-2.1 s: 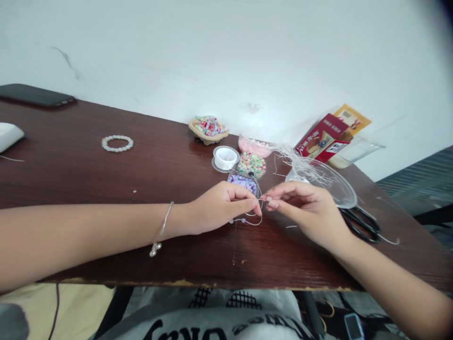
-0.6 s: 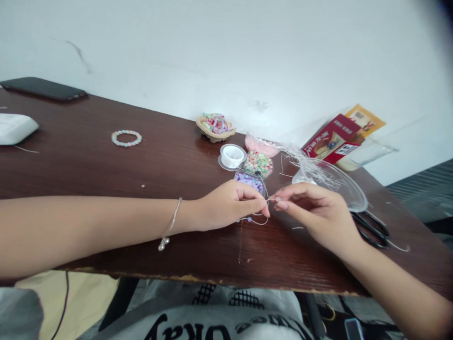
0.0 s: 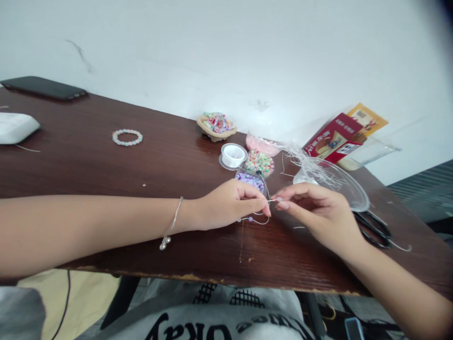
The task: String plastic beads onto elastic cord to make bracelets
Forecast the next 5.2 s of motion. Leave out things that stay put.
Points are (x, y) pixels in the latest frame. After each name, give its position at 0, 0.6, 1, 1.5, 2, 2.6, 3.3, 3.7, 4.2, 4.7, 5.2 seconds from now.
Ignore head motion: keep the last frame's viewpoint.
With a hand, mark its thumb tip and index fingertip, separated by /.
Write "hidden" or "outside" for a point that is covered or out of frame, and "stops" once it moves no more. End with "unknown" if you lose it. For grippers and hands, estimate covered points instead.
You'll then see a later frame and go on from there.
elastic cord with beads: (256, 218) (257, 217) (259, 218) (260, 219) (260, 224) (259, 224) (260, 225) (266, 215) stops
purple bead: hidden hidden hidden (275, 190) (273, 194) (274, 198) (269, 202) hidden hidden hidden hidden
left hand: (265, 206)/(269, 220) (273, 200)/(273, 210) (264, 185)/(261, 201) (266, 202)/(259, 219) (265, 203)/(258, 219) (266, 207)/(260, 223) (270, 206)/(263, 225) (270, 201)/(271, 212) (267, 203)/(273, 197) (269, 199)/(267, 209) (270, 203)/(267, 213)
right hand: (280, 204)/(279, 199) (275, 196)/(274, 196) (255, 188)/(256, 197) (277, 195)/(275, 190) (272, 201)/(274, 192) (271, 206)/(275, 197) (268, 213)/(272, 208) (287, 190)/(285, 184) (313, 191)/(308, 194) (317, 182)/(316, 183) (281, 202)/(278, 195)

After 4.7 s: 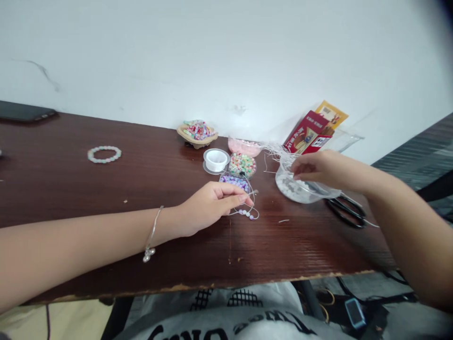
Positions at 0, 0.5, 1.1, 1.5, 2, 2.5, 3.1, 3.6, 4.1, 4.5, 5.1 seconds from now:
white bead: hidden hidden hidden hidden hidden hidden hidden (260, 216) (268, 240) (275, 231) (274, 220)
left hand: (250, 198)/(250, 208) (250, 202)/(250, 212) (252, 204)/(253, 212) (252, 205)/(253, 213) (253, 208)/(257, 215) (247, 193)/(246, 206) (249, 203)/(251, 215) (249, 211)/(251, 222) (250, 214)/(251, 224) stops
right hand: (295, 177)/(295, 178) (260, 200)/(257, 194) (261, 209)/(269, 201) (256, 210)/(263, 203) (255, 204)/(260, 203) (294, 183)/(294, 184) (291, 166)/(286, 167) (264, 196)/(268, 196) (269, 243)/(271, 241) (277, 235)/(281, 233) (274, 222)/(272, 215)

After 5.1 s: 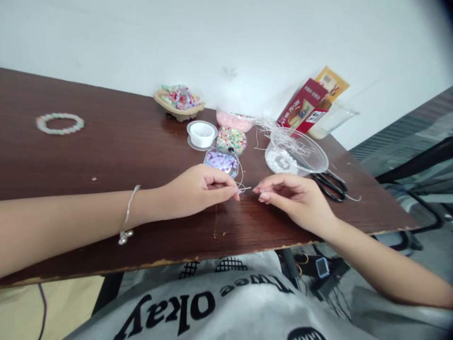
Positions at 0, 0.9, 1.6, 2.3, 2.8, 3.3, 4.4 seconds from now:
elastic cord with beads: (241, 188) (238, 186) (239, 188) (233, 187) (229, 186) (230, 185) (233, 187)
white bead: (260, 195) (250, 185) (249, 186) hidden hidden hidden hidden
left hand: (236, 191)/(235, 202) (235, 190)/(236, 199) (234, 191)/(236, 202) (237, 173)/(242, 182) (220, 152)/(225, 166) (230, 167)/(212, 185) (230, 172)/(226, 193)
right hand: (260, 197)/(258, 190) (250, 193)/(253, 186) (249, 194)/(253, 186) (237, 165)/(242, 166) (226, 165)/(227, 169) (243, 164)/(234, 162) (245, 171)/(246, 157)

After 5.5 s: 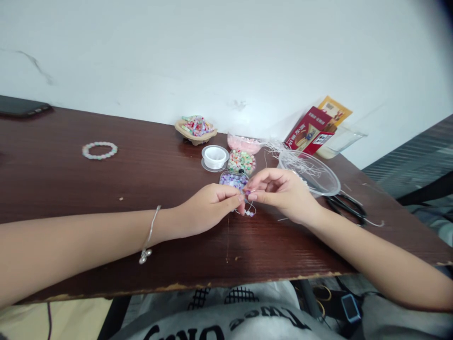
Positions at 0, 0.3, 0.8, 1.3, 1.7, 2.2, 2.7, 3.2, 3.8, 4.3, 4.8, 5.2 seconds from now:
white bead: hidden hidden hidden hidden (295, 169) (256, 195) (254, 197) (253, 199) hidden hidden hidden hidden
left hand: (245, 197)/(243, 217) (249, 198)/(253, 201) (237, 177)/(236, 187) (244, 192)/(241, 202) (245, 199)/(242, 207) (246, 202)/(244, 210) (248, 205)/(244, 214) (247, 208)/(244, 215) (248, 195)/(239, 211) (246, 190)/(245, 199) (247, 198)/(247, 209) (245, 204)/(243, 214)
right hand: (251, 199)/(253, 190) (249, 194)/(249, 192) (300, 177)/(297, 176) (297, 178)/(295, 179) (296, 171)/(295, 173) (255, 203)/(255, 195) (253, 206)/(255, 198) (253, 207)/(254, 199) (248, 201)/(251, 201) (293, 170)/(292, 168) (295, 180)/(294, 182) (265, 202)/(264, 194)

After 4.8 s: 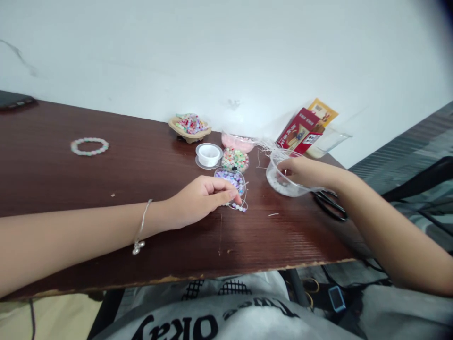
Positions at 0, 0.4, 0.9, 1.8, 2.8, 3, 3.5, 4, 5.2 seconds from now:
left hand: (239, 194)/(240, 204) (238, 199)/(235, 209) (237, 203)/(237, 214) (238, 205)/(237, 214) (236, 183)/(241, 187) (227, 172)/(230, 182) (232, 186)/(232, 197) (237, 193)/(235, 202) (236, 196)/(236, 205)
right hand: (286, 177)/(285, 179) (256, 197)/(255, 190) (251, 200)/(249, 187) (251, 202)/(253, 194) (238, 174)/(238, 175) (239, 180)/(236, 181) (237, 181)/(236, 185) (246, 187)/(245, 181) (243, 194)/(244, 185)

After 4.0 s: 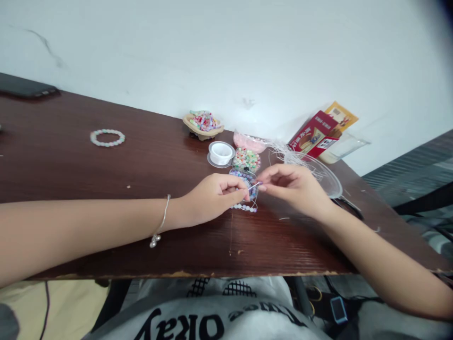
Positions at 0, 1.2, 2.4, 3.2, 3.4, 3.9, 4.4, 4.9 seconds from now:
white bead: hidden hidden hidden hidden hidden (279, 175) (263, 191) (256, 196)
left hand: (250, 193)/(247, 202) (249, 197)/(247, 206) (248, 197)/(246, 206) (251, 185)/(249, 195) (250, 184)/(247, 193) (253, 196)/(250, 204) (252, 199)/(250, 207) (253, 201)/(249, 208)
right hand: (260, 188)/(258, 182) (257, 195)/(257, 186) (259, 194)/(259, 185) (288, 161)/(285, 158) (298, 178)/(293, 177) (284, 178)/(278, 173) (262, 199)/(263, 189) (257, 203)/(257, 197)

